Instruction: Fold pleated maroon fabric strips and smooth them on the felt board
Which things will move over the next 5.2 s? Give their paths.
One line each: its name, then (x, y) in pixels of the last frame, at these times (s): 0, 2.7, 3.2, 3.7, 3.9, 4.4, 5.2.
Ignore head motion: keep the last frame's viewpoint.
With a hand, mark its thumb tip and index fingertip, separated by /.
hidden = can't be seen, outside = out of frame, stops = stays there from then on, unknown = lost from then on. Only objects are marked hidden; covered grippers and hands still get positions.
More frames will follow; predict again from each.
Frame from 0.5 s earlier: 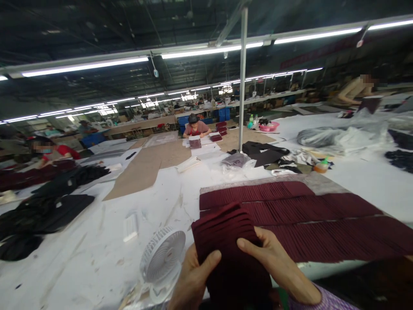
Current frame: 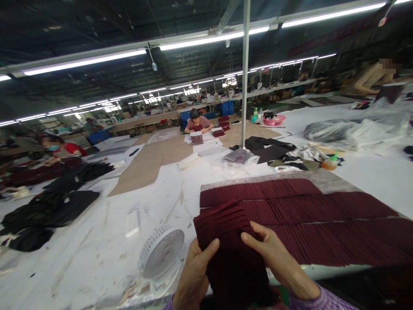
stack of maroon fabric strips: (229, 251) (297, 188) (296, 188) (301, 183) (303, 183) (300, 179) (304, 180)
right hand: (242, 233)/(235, 225) (300, 178)/(301, 178) (299, 178)/(299, 178) (296, 178)/(296, 179) (298, 179)/(299, 179) (304, 175)/(303, 174) (300, 180)/(302, 174)

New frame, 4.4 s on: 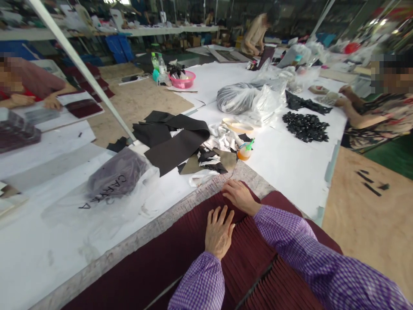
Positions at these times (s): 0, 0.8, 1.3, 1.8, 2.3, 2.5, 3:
left hand: (234, 224)/(235, 211) (220, 215)/(220, 204) (138, 287)/(119, 275) (137, 287)/(117, 275) (137, 290)/(119, 276) (136, 287)/(119, 274) (138, 290)/(121, 277)
right hand: (224, 196)/(222, 191) (220, 199)/(221, 186) (217, 201)/(218, 187) (185, 226)/(188, 205) (219, 193)/(226, 181) (218, 195)/(229, 184) (227, 195)/(241, 187)

